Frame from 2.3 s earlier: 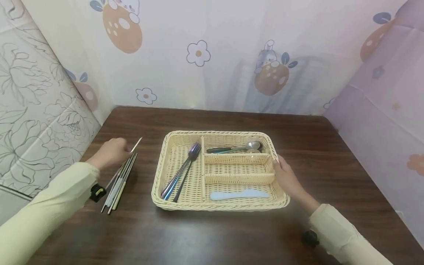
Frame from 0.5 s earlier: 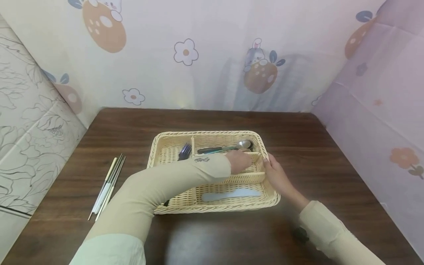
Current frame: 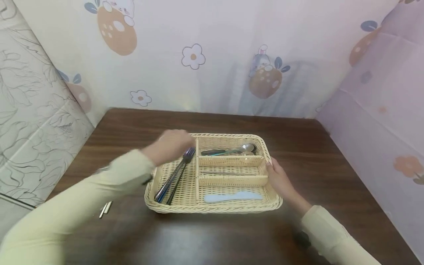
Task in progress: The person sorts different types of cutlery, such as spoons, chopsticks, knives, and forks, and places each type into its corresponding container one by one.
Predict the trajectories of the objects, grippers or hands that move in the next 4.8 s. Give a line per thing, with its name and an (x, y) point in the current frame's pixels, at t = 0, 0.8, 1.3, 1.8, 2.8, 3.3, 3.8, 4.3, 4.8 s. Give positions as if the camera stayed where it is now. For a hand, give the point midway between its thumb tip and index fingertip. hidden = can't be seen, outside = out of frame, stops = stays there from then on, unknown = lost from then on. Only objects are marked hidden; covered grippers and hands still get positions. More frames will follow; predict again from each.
metal chopstick with cream handle: (110, 184) (110, 184) (107, 184) (150, 176) (231, 160) (231, 168) (229, 171) stops
left hand: (191, 151) (113, 173) (115, 175) unknown

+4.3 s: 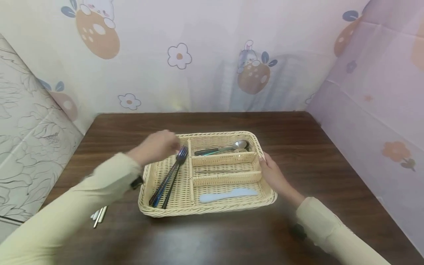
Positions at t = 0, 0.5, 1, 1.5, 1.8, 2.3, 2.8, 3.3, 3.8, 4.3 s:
metal chopstick with white handle: (100, 188) (100, 188) (100, 188) (104, 175) (106, 168) (165, 146) (214, 156) (225, 162) (224, 167) (221, 166)
left hand: (181, 153) (104, 170) (106, 183) unknown

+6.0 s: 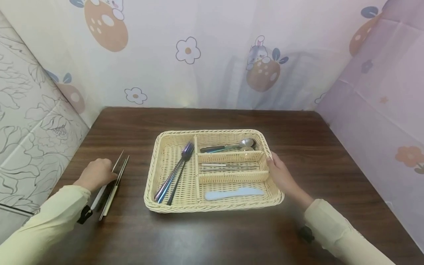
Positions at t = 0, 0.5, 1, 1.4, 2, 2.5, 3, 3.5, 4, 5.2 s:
metal chopstick with white handle: (108, 180) (141, 151) (216, 151) (230, 159) (231, 166) hidden hidden hidden hidden hidden
metal chopstick with pale handle: (113, 188) (113, 188) (113, 188) (113, 188) (113, 188) (113, 188) (113, 188) (113, 188) (102, 196) (220, 155)
left hand: (116, 175) (151, 151) (226, 155) (243, 164) (247, 170) (242, 164) (143, 155) (116, 186) (114, 188) (232, 157)

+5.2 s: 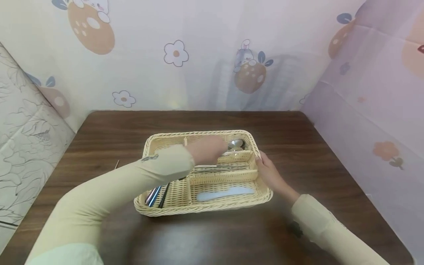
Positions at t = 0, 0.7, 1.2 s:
metal chopstick with pale handle: (211, 154) (222, 164) hidden
left hand: (222, 158) (233, 165) unknown

